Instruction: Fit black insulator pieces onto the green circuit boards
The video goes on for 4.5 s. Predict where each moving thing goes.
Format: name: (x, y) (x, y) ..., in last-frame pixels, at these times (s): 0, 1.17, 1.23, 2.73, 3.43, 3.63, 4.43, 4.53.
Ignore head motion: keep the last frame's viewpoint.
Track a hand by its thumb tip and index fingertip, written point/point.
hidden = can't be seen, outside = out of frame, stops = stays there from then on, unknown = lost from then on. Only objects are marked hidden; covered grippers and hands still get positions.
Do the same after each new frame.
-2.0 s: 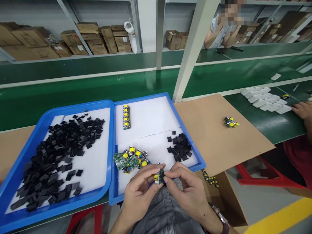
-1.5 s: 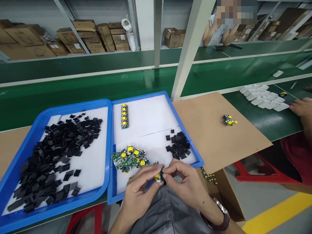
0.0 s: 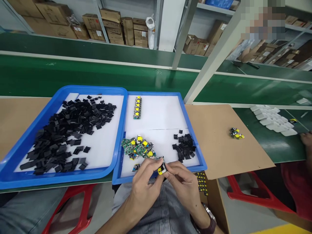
green circuit board with yellow transformer: (161, 168) (238, 134) (237, 138) stops
green circuit board with yellow transformer: hidden (158, 158) (158, 158) hidden hidden (160, 161) (164, 153) (164, 154)
black insulator piece: hidden hidden hidden (168, 138) (166, 156) (183, 155) (173, 157) (173, 157)
right hand: (165, 173)/(163, 170) (234, 134)/(239, 132) (233, 135)/(238, 132) (171, 137)/(169, 139) (171, 159)/(169, 156) (184, 155)/(182, 155) (176, 159)/(176, 156) (176, 159)/(175, 157)

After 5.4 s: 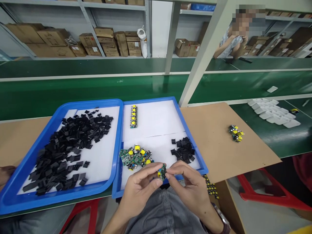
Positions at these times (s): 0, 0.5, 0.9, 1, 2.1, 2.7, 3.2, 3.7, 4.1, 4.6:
green circuit board with yellow transformer: (162, 172) (163, 172) (165, 172) (165, 172) (173, 164) (238, 129) hidden hidden hidden hidden
black insulator piece: (165, 172) (166, 170) (168, 168) (168, 168) (172, 161) hidden hidden hidden hidden hidden
black insulator piece: hidden hidden hidden hidden hidden hidden hidden (169, 143) (172, 162) (175, 165)
left hand: (161, 179)/(162, 166) (165, 181)/(167, 165) (164, 175)/(167, 164) (164, 175)/(167, 164) (164, 170)/(174, 164) unknown
right hand: (169, 175)/(166, 174) (169, 173)/(167, 172) (171, 178)/(171, 165) (171, 179)/(170, 167) (175, 167)/(176, 159) (239, 128)/(240, 126) (191, 140)/(187, 140) (173, 144)/(171, 145) (175, 160)/(172, 161) (178, 164)/(175, 165)

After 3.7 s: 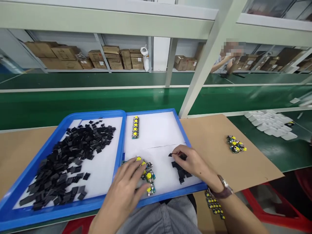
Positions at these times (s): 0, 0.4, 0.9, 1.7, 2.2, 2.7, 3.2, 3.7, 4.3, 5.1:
green circuit board with yellow transformer: (150, 175) (150, 175) (153, 173) (163, 181) (161, 184) (162, 187) (164, 188) (163, 187) (165, 188) (171, 193)
black insulator piece: (171, 155) (175, 174) (178, 177) (171, 182) (167, 184) (165, 186) (168, 186) (167, 186) (168, 186) (172, 188)
left hand: (146, 180)/(147, 166) (150, 169)/(154, 167) (153, 175)/(157, 165) (161, 186)/(161, 172) (163, 194)/(163, 173) (164, 196)/(165, 176) (169, 194)/(169, 179) (166, 194)/(165, 180) (168, 194)/(167, 180) (171, 197)/(174, 184)
right hand: (175, 155)/(173, 156) (177, 172)/(174, 173) (180, 177)/(178, 177) (175, 182)/(173, 179) (172, 187)/(167, 186) (169, 192)/(164, 192) (170, 188)/(168, 188) (169, 187)/(167, 184) (173, 187)/(168, 190) (175, 185)/(174, 187)

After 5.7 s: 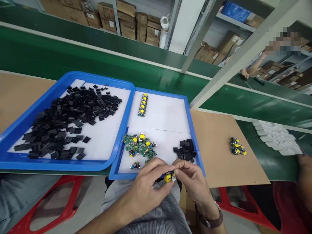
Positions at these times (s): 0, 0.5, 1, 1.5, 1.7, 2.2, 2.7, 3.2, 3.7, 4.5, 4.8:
green circuit board with yellow transformer: (170, 177) (167, 175) (168, 180) (168, 182) (167, 180) (170, 180) (171, 180) (164, 171) (162, 171) (164, 175) (163, 174)
black insulator piece: (173, 173) (170, 171) (172, 176) (171, 178) (170, 176) (173, 176) (175, 176) (169, 167) (167, 169) (169, 172) (164, 172)
left hand: (169, 180)/(178, 169) (167, 180)/(173, 166) (167, 183)/(175, 174) (166, 185)/(175, 175) (166, 184)/(174, 174) (169, 184)/(175, 170) (171, 183)/(180, 172) (163, 176)/(167, 161) (161, 175)/(166, 162) (162, 177)/(167, 165) (161, 174)/(167, 165)
right hand: (175, 171)/(173, 172) (174, 172)/(171, 165) (174, 174)/(174, 175) (174, 176)/(173, 177) (173, 176)/(172, 177) (176, 176)/(173, 171) (176, 173)/(176, 174) (172, 180)/(173, 167) (170, 180)/(168, 171) (171, 183)/(171, 173) (170, 179)/(166, 172)

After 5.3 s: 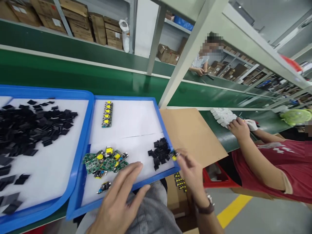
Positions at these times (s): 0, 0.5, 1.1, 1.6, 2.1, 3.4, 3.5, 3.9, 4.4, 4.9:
green circuit board with yellow transformer: (174, 155) (189, 145) (203, 136) stops
green circuit board with yellow transformer: hidden hidden hidden (131, 150) (141, 166) (135, 181) (135, 182) (136, 180) (136, 180) (137, 184)
black insulator piece: hidden hidden (149, 154) (156, 165) (151, 169) (139, 179) (138, 180) (140, 179) (140, 178) (140, 182)
left hand: (143, 185)/(143, 167) (125, 170)/(127, 158) (129, 167)/(133, 161) (132, 155)/(134, 150) (140, 166)/(141, 154) (137, 190)/(138, 173) (137, 189)/(139, 173) (138, 188)/(139, 173) (137, 190)/(140, 171) (135, 191)/(140, 175)
right hand: (178, 155)/(175, 153) (193, 132)/(191, 132) (152, 154)/(149, 156) (160, 166)/(156, 167) (154, 170)/(154, 167) (144, 180)/(139, 182) (142, 182)/(139, 184) (141, 181)/(140, 182) (142, 179)/(140, 180) (142, 182)/(140, 185)

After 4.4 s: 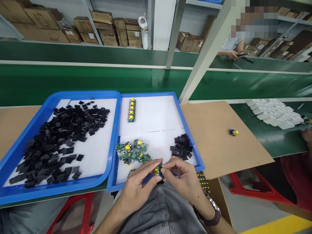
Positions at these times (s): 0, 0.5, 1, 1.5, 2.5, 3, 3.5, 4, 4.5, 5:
green circuit board with yellow transformer: (158, 170) (158, 173) (158, 175) (159, 175) (156, 173) (157, 174) (160, 178) (160, 179) (166, 181) (164, 185)
black insulator piece: (161, 168) (162, 172) (162, 171) (163, 171) (160, 173) (160, 172) (162, 176) (163, 177) (167, 176) (167, 181)
left hand: (159, 178)/(161, 161) (157, 178)/(161, 165) (157, 180)/(163, 164) (159, 182)/(164, 165) (156, 179)/(158, 166) (157, 179)/(158, 168) (160, 183)/(164, 170) (161, 183)/(166, 171) (166, 186)/(171, 171) (166, 191)/(170, 176)
right hand: (163, 169)/(162, 170) (163, 172)/(162, 174) (163, 170)/(163, 170) (164, 171)/(165, 171) (162, 175)/(161, 176) (162, 174)/(162, 173) (164, 177)/(164, 180) (164, 176)/(163, 178) (170, 176)/(170, 176) (167, 179)/(167, 179)

